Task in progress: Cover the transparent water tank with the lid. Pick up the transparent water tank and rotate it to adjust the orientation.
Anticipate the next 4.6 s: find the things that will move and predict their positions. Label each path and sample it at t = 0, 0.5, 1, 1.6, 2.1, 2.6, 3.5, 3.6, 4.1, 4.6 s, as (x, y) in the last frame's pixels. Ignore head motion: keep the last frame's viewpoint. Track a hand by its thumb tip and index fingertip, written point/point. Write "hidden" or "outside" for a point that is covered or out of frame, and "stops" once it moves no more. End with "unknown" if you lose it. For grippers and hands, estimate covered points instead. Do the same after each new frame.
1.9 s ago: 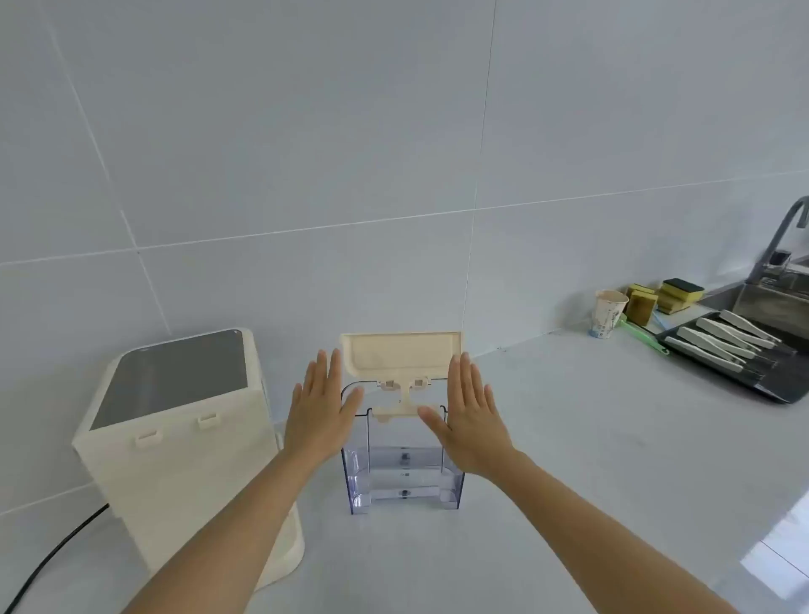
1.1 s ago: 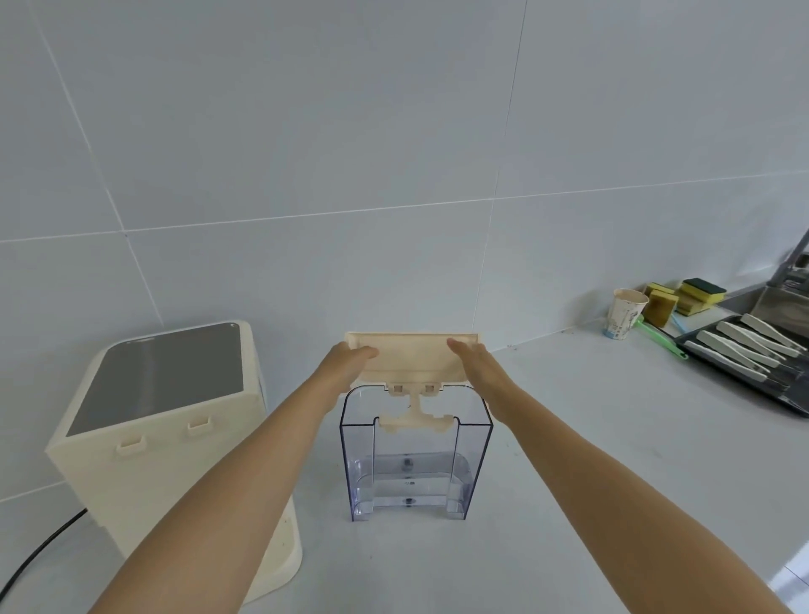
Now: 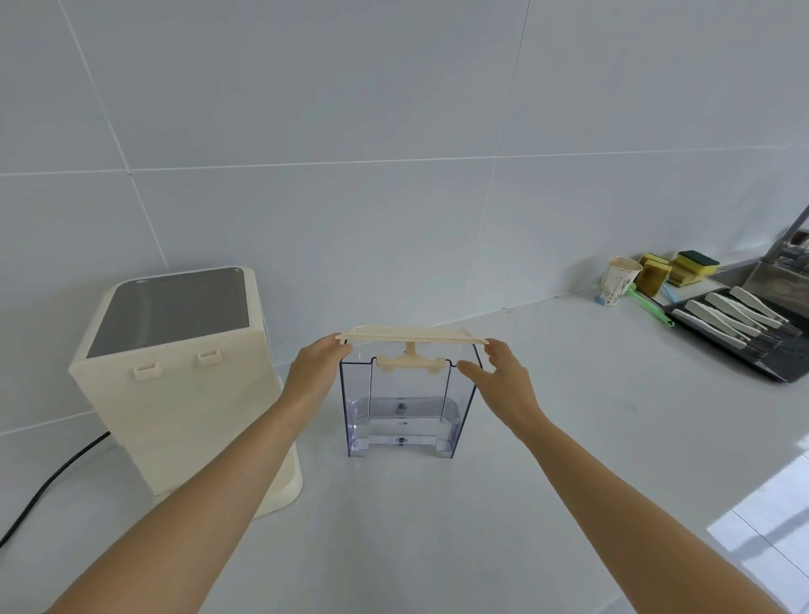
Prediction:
cream plastic tank lid: (411, 335) (410, 347) (410, 347) (405, 346) (401, 359) (413, 365) stops
transparent water tank: (406, 403) (406, 403) (406, 403) (417, 406) (403, 425) (397, 442) (414, 428) (412, 429) (412, 421) (405, 427)
left hand: (351, 343)/(363, 344) (357, 379)/(352, 350) (350, 374)/(318, 332) (397, 398)/(363, 350) (395, 358)/(346, 335) (412, 368)/(415, 348) (424, 437)/(359, 394) (428, 441)/(355, 406) (421, 431)/(357, 409) (396, 429)/(351, 387)
right hand: (462, 359)/(483, 336) (462, 397)/(476, 357) (456, 349)/(494, 320) (438, 339)/(448, 345) (439, 369)/(452, 375) (396, 433)/(407, 403) (463, 386)/(467, 312) (455, 391)/(454, 318) (458, 389)/(426, 350) (452, 401)/(438, 354)

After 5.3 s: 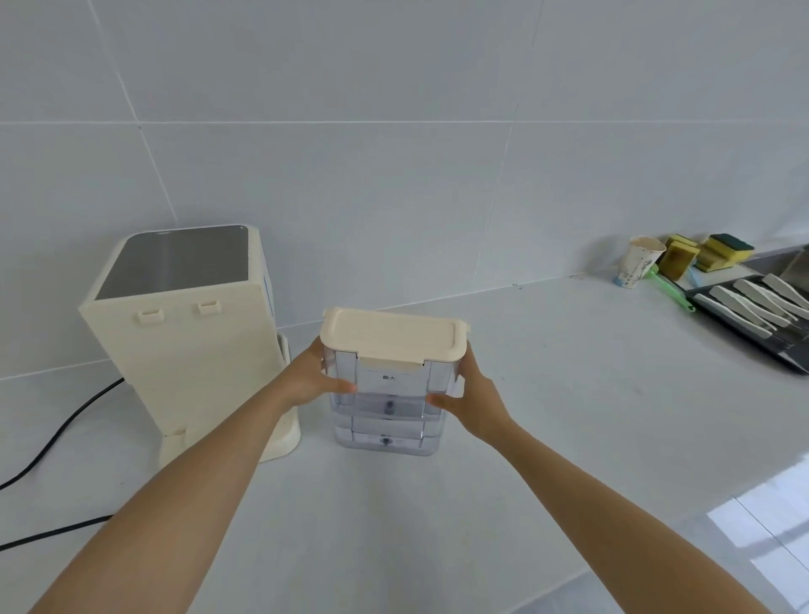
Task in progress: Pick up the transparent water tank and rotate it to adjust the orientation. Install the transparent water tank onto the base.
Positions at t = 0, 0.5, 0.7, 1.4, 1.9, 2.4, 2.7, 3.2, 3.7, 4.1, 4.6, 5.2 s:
cream plastic tank lid: (394, 335) (395, 335) (397, 340) (294, 268) (166, 237) (153, 249) (151, 245) (153, 255) (159, 274) (170, 289) (177, 304) (184, 314)
transparent water tank: (391, 399) (389, 396) (390, 400) (303, 348) (194, 331) (179, 336) (177, 333) (178, 338) (182, 351) (187, 367) (192, 377) (195, 382)
left hand: (359, 386)/(343, 333) (359, 398)/(340, 350) (360, 397)/(341, 354) (263, 360)/(240, 324) (136, 351)/(96, 303) (123, 356)/(98, 310) (119, 350)/(103, 303) (122, 357)/(107, 309) (129, 371)/(107, 320) (140, 384)/(116, 336) (148, 394)/(123, 352) (153, 397)/(124, 361)
right hand: (427, 392)/(459, 328) (415, 408)/(444, 353) (416, 413)/(442, 370) (337, 356)/(362, 296) (233, 331)/(265, 263) (216, 338)/(246, 287) (213, 338)/(242, 288) (211, 343)/(240, 298) (217, 353)/(248, 308) (224, 367)/(250, 323) (229, 378)/(254, 335) (233, 384)/(258, 337)

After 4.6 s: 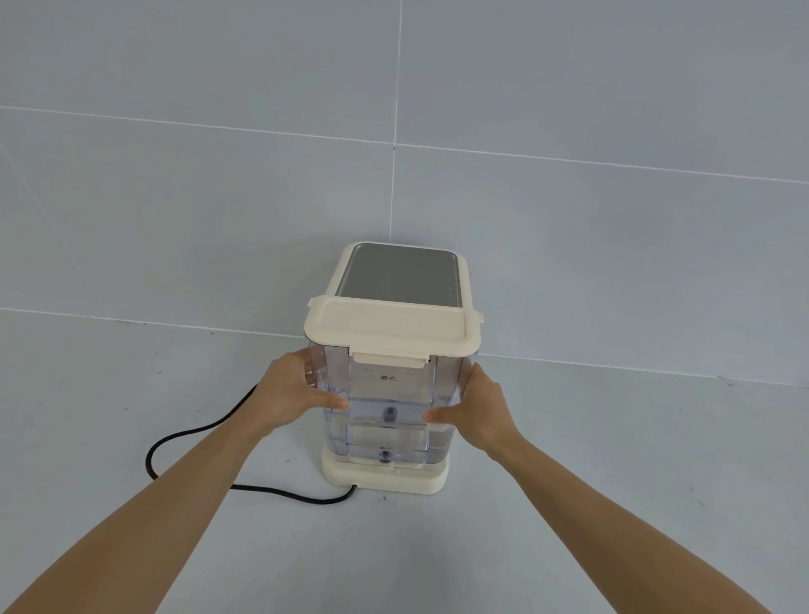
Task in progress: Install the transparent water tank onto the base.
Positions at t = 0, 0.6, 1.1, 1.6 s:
left hand: (351, 406)/(344, 362) (353, 411)/(343, 370) (352, 413)/(338, 379) (349, 416)/(336, 388)

